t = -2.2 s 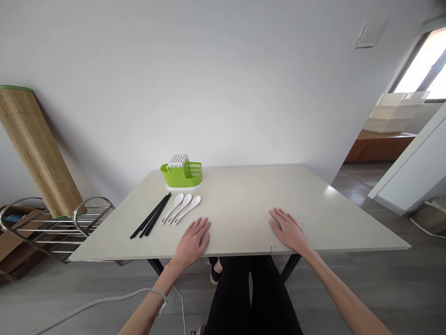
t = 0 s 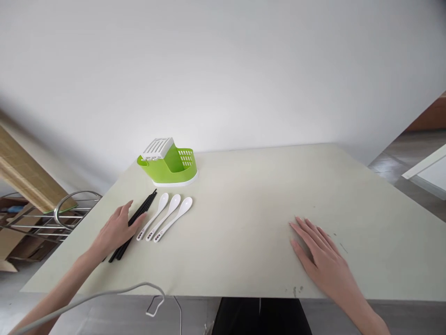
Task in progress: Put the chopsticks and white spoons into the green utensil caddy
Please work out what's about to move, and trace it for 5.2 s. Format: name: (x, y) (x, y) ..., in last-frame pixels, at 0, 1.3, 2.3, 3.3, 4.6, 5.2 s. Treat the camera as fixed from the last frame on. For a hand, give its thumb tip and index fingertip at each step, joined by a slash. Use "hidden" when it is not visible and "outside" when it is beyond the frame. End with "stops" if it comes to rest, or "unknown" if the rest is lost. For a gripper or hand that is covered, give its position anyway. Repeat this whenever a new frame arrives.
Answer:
green utensil caddy: (169, 167) (169, 167) (169, 167) (169, 167) (240, 158) (250, 159)
pair of black chopsticks: (135, 217) (123, 215) (223, 213) (217, 227) stops
pair of black chopsticks: (132, 227) (127, 216) (226, 214) (224, 229) stops
pair of black chopsticks: (137, 227) (131, 218) (230, 217) (239, 232) stops
left hand: (144, 213)/(132, 201) (118, 235)/(114, 236) (204, 236)/(214, 221) (145, 167)/(137, 149) (236, 170)/(236, 143) (194, 191)/(189, 180)

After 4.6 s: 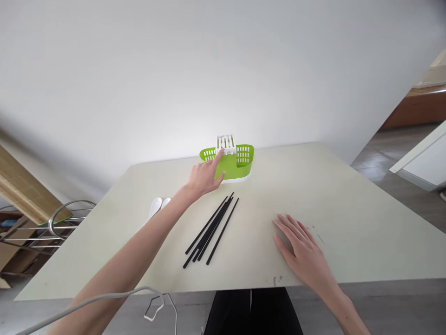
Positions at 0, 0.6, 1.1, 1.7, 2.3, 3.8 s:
white spoon: (155, 207) (153, 212) (153, 215) (170, 209) (258, 207) (258, 209)
white spoon: (166, 202) (164, 209) (163, 214) (175, 206) (260, 205) (263, 210)
white spoon: (167, 222) (167, 222) (173, 215) (177, 205) (263, 205) (270, 213)
left hand: (221, 173)/(220, 148) (183, 195)/(178, 184) (168, 224)/(154, 217) (177, 217)/(173, 221) (256, 218)/(251, 216) (258, 224)/(260, 217)

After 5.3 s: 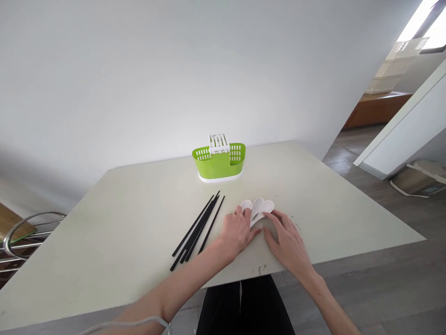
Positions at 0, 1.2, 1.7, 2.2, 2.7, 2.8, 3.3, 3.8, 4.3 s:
pair of black chopsticks: (193, 227) (193, 227) (193, 227) (193, 227) (193, 227) (193, 227) (193, 227) (187, 220) (175, 213)
white spoon: (245, 208) (239, 223) stops
left hand: (261, 229)/(247, 216) (169, 203)/(166, 214) (169, 206)/(167, 217) (173, 208)/(169, 218) (175, 211)/(171, 220) (177, 214)/(174, 223) (188, 233)/(183, 234) (178, 226)/(176, 226) (162, 224)/(163, 230)
right hand: (268, 227)/(263, 213) (277, 223)/(275, 214) (241, 179)/(234, 162) (240, 182)/(233, 169) (242, 188)/(239, 174) (247, 190)/(243, 173) (284, 206)/(287, 193) (283, 208)/(286, 195) (282, 209)/(285, 196)

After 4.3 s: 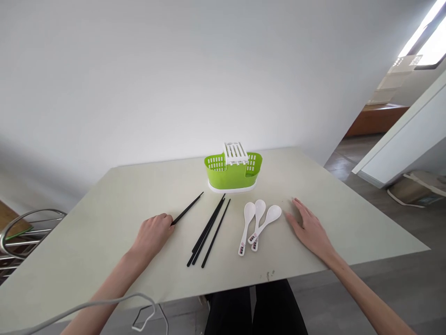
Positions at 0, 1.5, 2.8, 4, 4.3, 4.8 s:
pair of black chopsticks: (180, 215) (202, 183) (168, 144) (207, 157) stops
pair of black chopsticks: (206, 230) (206, 230) (206, 230) (206, 230) (207, 230) (186, 216)
left hand: (169, 225)/(169, 231) (212, 190)/(213, 192) (163, 140)/(161, 143) (205, 187)/(201, 190) (211, 219)/(208, 221) (177, 226)/(179, 230)
right hand: (289, 214)/(291, 201) (227, 217)/(221, 219) (295, 205)/(289, 203) (294, 214)/(290, 212) (293, 216)/(290, 214) (292, 218)/(290, 216)

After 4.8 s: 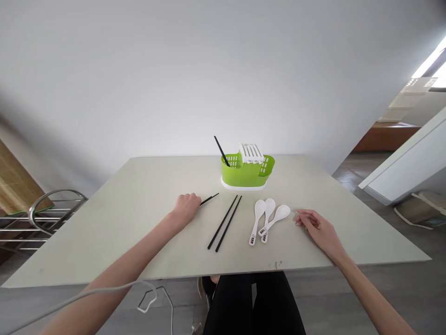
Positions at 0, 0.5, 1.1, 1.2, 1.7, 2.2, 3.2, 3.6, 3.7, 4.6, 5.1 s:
pair of black chopsticks: (201, 203) (212, 187) (216, 195) (217, 196) (224, 195) (191, 144) (220, 150) stops
pair of black chopsticks: (226, 222) (226, 222) (226, 222) (226, 222) (226, 222) (226, 222) (226, 222) (226, 222) (226, 222) (205, 209) (228, 196)
left hand: (193, 211)/(195, 215) (212, 180)/(210, 184) (221, 196)/(221, 201) (224, 197)/(223, 203) (221, 187)/(220, 190) (190, 139)/(188, 141) (228, 150)/(221, 152) (221, 153)/(214, 157) (222, 167)/(216, 171) (201, 213)/(203, 215) (237, 200)/(232, 199)
right hand: (300, 214)/(297, 214) (248, 222)/(240, 214) (240, 219)/(229, 221) (244, 218)/(232, 221) (256, 216)/(244, 219) (313, 209)/(304, 210) (306, 212)/(300, 215) (307, 213)/(300, 215) (307, 213)/(300, 215) (305, 213)/(299, 215) (244, 230)/(230, 233)

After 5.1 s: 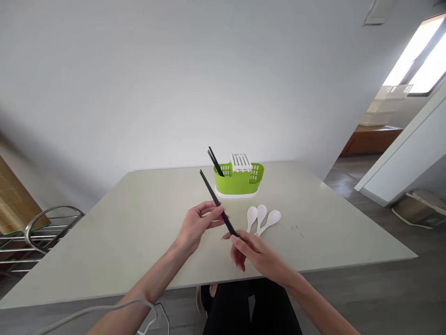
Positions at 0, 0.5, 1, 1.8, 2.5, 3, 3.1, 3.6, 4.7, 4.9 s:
pair of black chopsticks: (219, 205) (219, 208) (218, 208) (194, 155) (212, 158) (217, 162) stops
white spoon: (250, 222) (250, 222) (250, 222) (250, 222) (250, 222) (250, 222) (250, 222) (250, 222) (213, 206) (208, 184)
left hand: (226, 208)/(223, 208) (221, 206)/(220, 209) (220, 201)/(217, 211) (193, 151)/(191, 155) (216, 158)/(211, 162) (222, 163)/(214, 165) (222, 162)/(214, 165) (241, 203)/(237, 206) (220, 198)/(215, 209) (210, 177)/(209, 186)
right hand: (233, 237)/(223, 240) (241, 235)/(230, 244) (245, 233)/(234, 238) (295, 224)/(290, 223) (293, 225)/(288, 224) stops

